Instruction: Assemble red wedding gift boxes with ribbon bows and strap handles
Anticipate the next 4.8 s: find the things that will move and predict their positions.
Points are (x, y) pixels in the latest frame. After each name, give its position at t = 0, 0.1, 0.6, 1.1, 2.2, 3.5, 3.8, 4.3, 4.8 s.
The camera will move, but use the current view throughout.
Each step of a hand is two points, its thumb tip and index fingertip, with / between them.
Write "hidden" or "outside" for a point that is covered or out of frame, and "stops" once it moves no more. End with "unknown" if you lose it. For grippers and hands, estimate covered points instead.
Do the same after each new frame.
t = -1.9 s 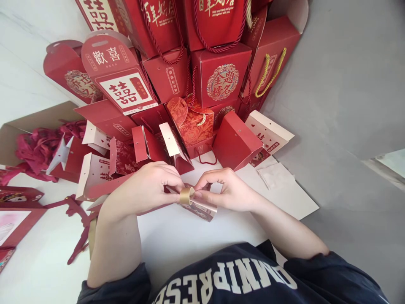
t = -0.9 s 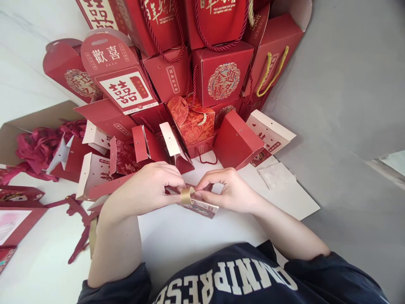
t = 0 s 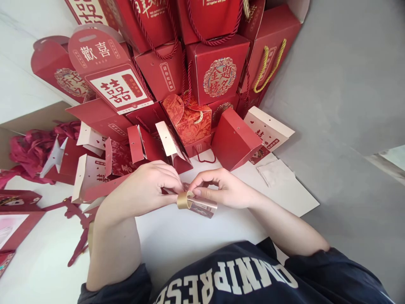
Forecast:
red gift box with cartoon couple: (200, 205) (201, 205) (208, 209) (204, 182) (198, 185) stops
gold strap handle: (184, 201) (185, 200) (199, 203) (198, 168) (200, 161) stops
left hand: (187, 196)/(182, 202) (187, 197)/(182, 201) (194, 198)/(190, 202) (199, 176)/(204, 183) (193, 171)/(193, 185) (192, 171)/(198, 179) (193, 171)/(194, 182) (196, 176)/(192, 189) (197, 174)/(201, 181)
right hand: (194, 192)/(190, 196) (193, 194)/(190, 196) (199, 202)/(198, 196) (209, 170)/(210, 171) (205, 175)/(205, 177) stops

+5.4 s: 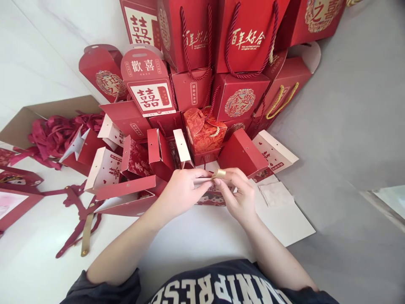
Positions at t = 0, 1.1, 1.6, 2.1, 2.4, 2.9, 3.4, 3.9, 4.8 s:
gold strap handle: (220, 174) (216, 174) (215, 176) (215, 175) (215, 174) (216, 172) (216, 171) (216, 174) (210, 175)
left hand: (212, 182)/(218, 179) (213, 183)/(219, 184) (211, 184)/(216, 184) (211, 183)/(216, 182) (210, 184)/(215, 184) (213, 182)/(212, 187) (209, 182)/(214, 183) (213, 183)/(217, 181) (213, 187)/(217, 181)
right hand: (218, 180)/(216, 180) (217, 182)/(218, 182) (216, 189)/(217, 182) (217, 187)/(217, 180) (217, 186)/(217, 177) (218, 184)/(218, 176) (220, 181)/(218, 174) (218, 184)/(217, 178) (224, 183)/(221, 181)

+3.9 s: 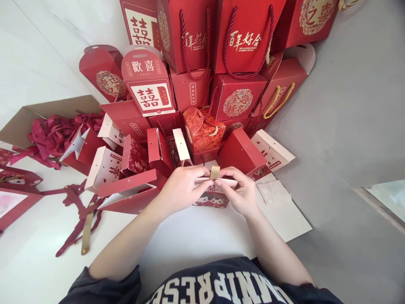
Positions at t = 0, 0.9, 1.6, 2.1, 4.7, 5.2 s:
red gift box with cartoon couple: (212, 193) (208, 194) (206, 192) (208, 193) outside outside
plain red gift box with silver emblem: (128, 193) (128, 193) (128, 193) (128, 193) (128, 193) (125, 219)
left hand: (212, 181)/(215, 179) (212, 185)/(216, 179) (207, 180)/(202, 188) (213, 185)/(218, 180) outside (128, 229)/(137, 206)
right hand: (217, 182)/(216, 176) (223, 181)/(219, 179) (221, 184)/(211, 181) (224, 182)/(223, 180) (169, 209)/(157, 204) (182, 216)/(165, 232)

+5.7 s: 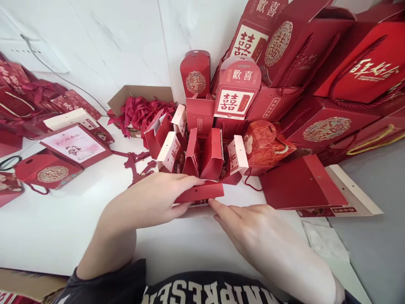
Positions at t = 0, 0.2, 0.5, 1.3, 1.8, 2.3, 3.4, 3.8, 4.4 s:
plain red gift box with silver emblem: (200, 199) (198, 199) (196, 198) (201, 189) (209, 200) (212, 200) (209, 199) (224, 199) (219, 211)
left hand: (196, 202)/(205, 189) (191, 189)/(192, 196) (188, 184)/(180, 201) (193, 175)/(176, 190) (198, 190)/(204, 197) (205, 196)/(215, 193) (203, 201)/(199, 200) (218, 212)/(233, 183) (219, 220)/(219, 214)
right hand: (243, 218)/(216, 205) (241, 212)/(213, 192) (244, 213)/(229, 221) (246, 204)/(227, 208) (257, 216)/(248, 232) (255, 214)/(244, 185) (220, 195)/(220, 192) (228, 195)/(236, 171) (232, 205)/(235, 191)

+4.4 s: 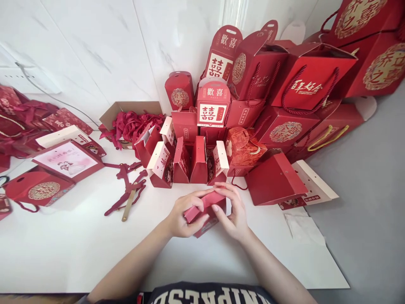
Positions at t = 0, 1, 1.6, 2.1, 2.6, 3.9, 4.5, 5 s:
gold strap handle: (128, 205) (128, 205) (128, 205) (128, 205) (128, 205) (108, 180) (99, 183) (89, 186)
left hand: (206, 219)/(205, 213) (157, 194)/(162, 180) (132, 190)/(128, 185) (118, 177)/(122, 178) (124, 195)/(115, 197) (123, 175)/(116, 178) (115, 171)/(115, 171) (122, 169)/(111, 160)
right hand: (217, 204)/(217, 191) (215, 205)/(211, 201) stops

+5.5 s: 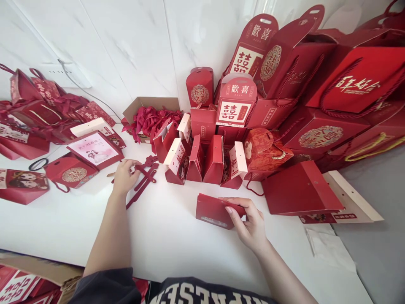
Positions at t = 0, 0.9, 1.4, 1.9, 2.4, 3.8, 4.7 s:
plain red gift box with silver emblem: (215, 211) (217, 212) (218, 200) (217, 205) stops
red strap handle with flower-shaped end: (139, 167) (132, 150) (124, 131) (208, 177) (221, 185) (232, 153) (246, 173)
left hand: (138, 170)/(141, 164) (134, 153)/(133, 151) (121, 130)/(115, 127) (208, 167)/(207, 169) (212, 188)/(223, 185) (208, 178)/(221, 174) (210, 178)/(219, 177)
right hand: (230, 208)/(228, 202) (230, 206)/(228, 202) (230, 192)/(226, 186) (224, 182)/(223, 183) (228, 193)/(230, 186) (219, 183)/(222, 179) (225, 179)/(220, 178)

